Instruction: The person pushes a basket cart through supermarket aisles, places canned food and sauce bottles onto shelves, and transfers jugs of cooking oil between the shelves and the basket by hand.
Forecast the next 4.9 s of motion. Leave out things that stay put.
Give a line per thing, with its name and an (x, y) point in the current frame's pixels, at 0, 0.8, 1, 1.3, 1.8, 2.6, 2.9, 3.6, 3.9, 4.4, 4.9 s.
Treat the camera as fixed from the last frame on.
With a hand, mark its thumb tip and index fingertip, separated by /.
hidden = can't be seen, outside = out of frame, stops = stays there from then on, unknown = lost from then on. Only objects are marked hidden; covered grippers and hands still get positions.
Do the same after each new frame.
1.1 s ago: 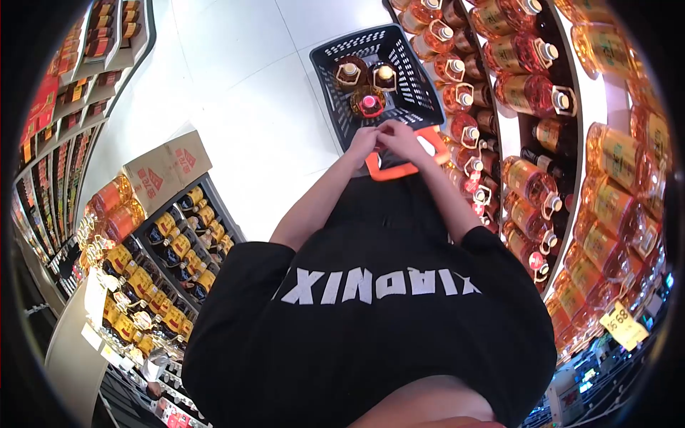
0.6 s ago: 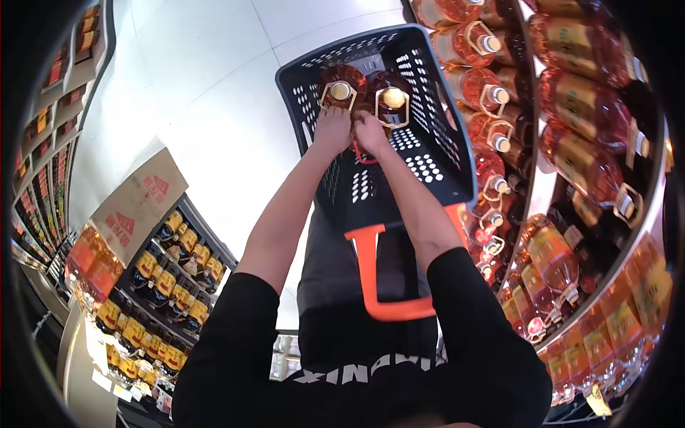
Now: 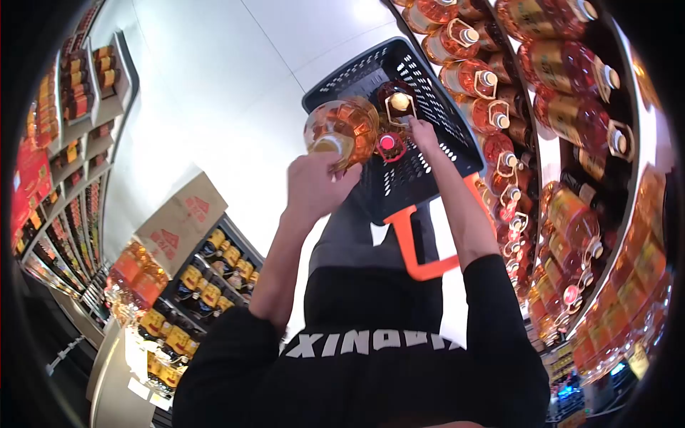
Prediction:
black basket cart with orange handle: (396, 131) (396, 131) (396, 131) (396, 131) (396, 131) (396, 131) (396, 131) (398, 131) (404, 144) (421, 189) (435, 229)
large corn oil jug with yellow label: (341, 133) (491, 268) (517, 258) (523, 227) (523, 209) (541, 155) (541, 143) (553, 131) stops
right hand: (408, 115)/(405, 123) (501, 316)/(471, 324) (527, 288)/(506, 288) (546, 270)/(540, 263) (564, 259)/(572, 247) (591, 203)/(590, 188) (593, 197)/(589, 182) (485, 270)/(491, 258) (473, 279)/(478, 265) (460, 309)/(460, 298) (470, 333)/(471, 327)

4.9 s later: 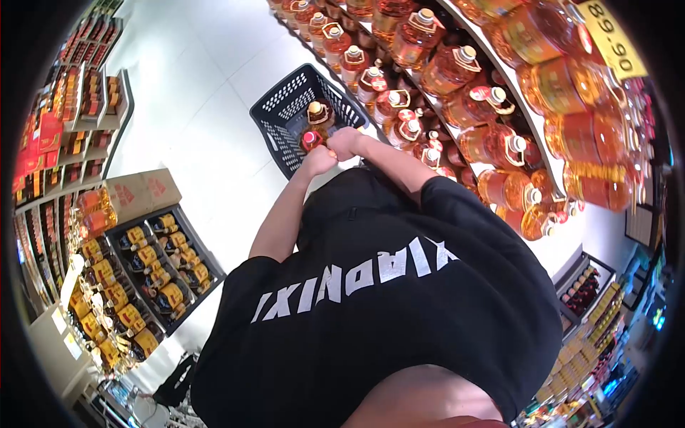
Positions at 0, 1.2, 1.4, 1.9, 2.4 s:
black basket cart with orange handle: (306, 118) (395, 263) (404, 283) (428, 322) (447, 340)
left hand: (338, 156)/(333, 154) (413, 302)/(407, 297) (426, 323)/(419, 319) (443, 349)/(438, 344) (455, 359)/(448, 353)
right hand: (341, 157)/(340, 151) (421, 301)/(422, 295) (430, 321)/(431, 316) (445, 347)/(445, 343) (465, 360)/(464, 354)

